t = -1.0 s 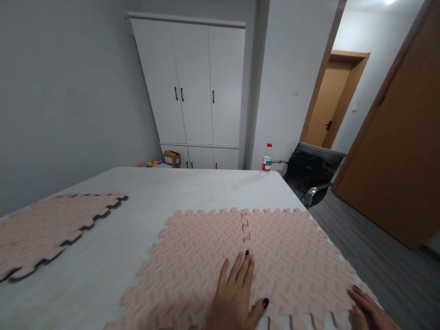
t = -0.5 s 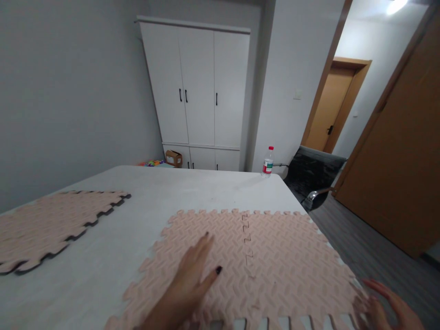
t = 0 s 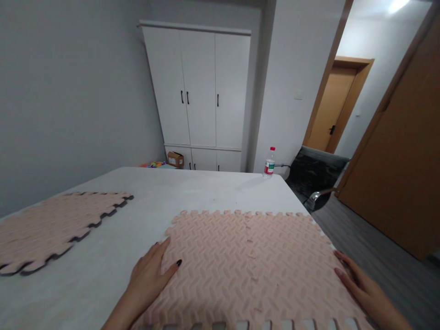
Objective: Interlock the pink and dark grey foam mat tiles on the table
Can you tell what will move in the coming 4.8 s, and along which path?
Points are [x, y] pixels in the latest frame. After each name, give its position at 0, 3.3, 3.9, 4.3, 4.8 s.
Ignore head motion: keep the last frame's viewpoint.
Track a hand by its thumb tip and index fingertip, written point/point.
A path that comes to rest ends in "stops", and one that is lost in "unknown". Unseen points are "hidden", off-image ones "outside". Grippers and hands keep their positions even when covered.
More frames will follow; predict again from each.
pink foam mat tile: [203, 261] [197, 250] stops
pink foam mat tile: [297, 261] [285, 254] stops
pink foam mat tile: [55, 225] [118, 170] [269, 192] stops
left hand: [175, 260]/[169, 241] [113, 182]/[119, 189] [253, 204]/[249, 204] [254, 208]/[251, 206] [254, 208]/[251, 205]
right hand: [338, 271]/[336, 255] [294, 211]/[289, 208] [315, 194]/[308, 196] [300, 203]/[300, 204] [303, 204]/[304, 206]

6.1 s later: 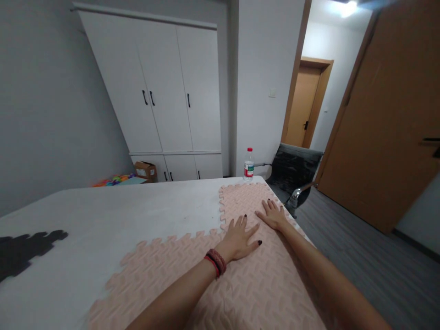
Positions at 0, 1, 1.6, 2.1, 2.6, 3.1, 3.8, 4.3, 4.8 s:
dark grey foam mat tile: [17, 253] [17, 253] [17, 253] [41, 235] [67, 215] [185, 209] [182, 213] stops
left hand: [259, 241]/[260, 224] [238, 255]/[242, 240] unknown
right hand: [259, 212]/[264, 201] [260, 215]/[267, 205] [258, 221]/[264, 207] [258, 220]/[264, 207] [247, 212]/[249, 207] [232, 195]/[226, 197] [218, 212]/[223, 212] [214, 224]/[220, 220] [214, 226]/[219, 217]

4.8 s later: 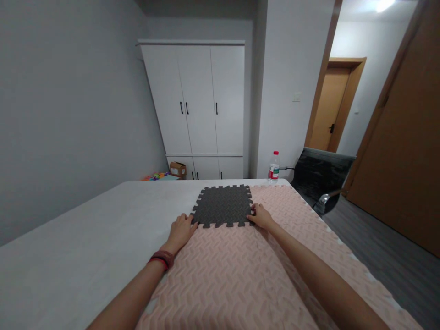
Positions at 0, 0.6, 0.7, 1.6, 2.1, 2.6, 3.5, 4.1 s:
left hand: [197, 223]/[193, 220] [198, 224]/[195, 216] [197, 224]/[194, 216] [212, 203]/[203, 200] [254, 192]/[252, 186] [255, 194]/[253, 187] [259, 218]/[260, 209] [226, 219]/[228, 210]
right hand: [248, 217]/[251, 211] [209, 219]/[217, 207] [209, 220]/[217, 207] [295, 209]/[295, 202] [294, 207]/[294, 200] [294, 206]/[295, 200] [297, 208]/[297, 201] [298, 209]/[298, 202]

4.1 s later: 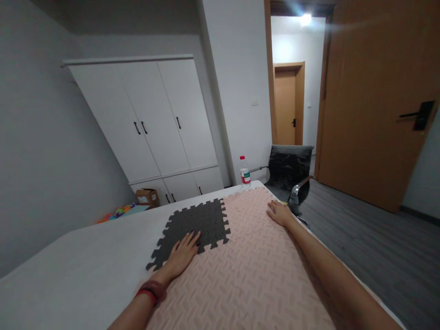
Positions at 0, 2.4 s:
pink foam mat tile: [278, 270] [260, 302]
pink foam mat tile: [251, 211] [201, 232]
left hand: [194, 247]/[197, 234] outside
right hand: [268, 211]/[268, 204] [253, 318]/[263, 255]

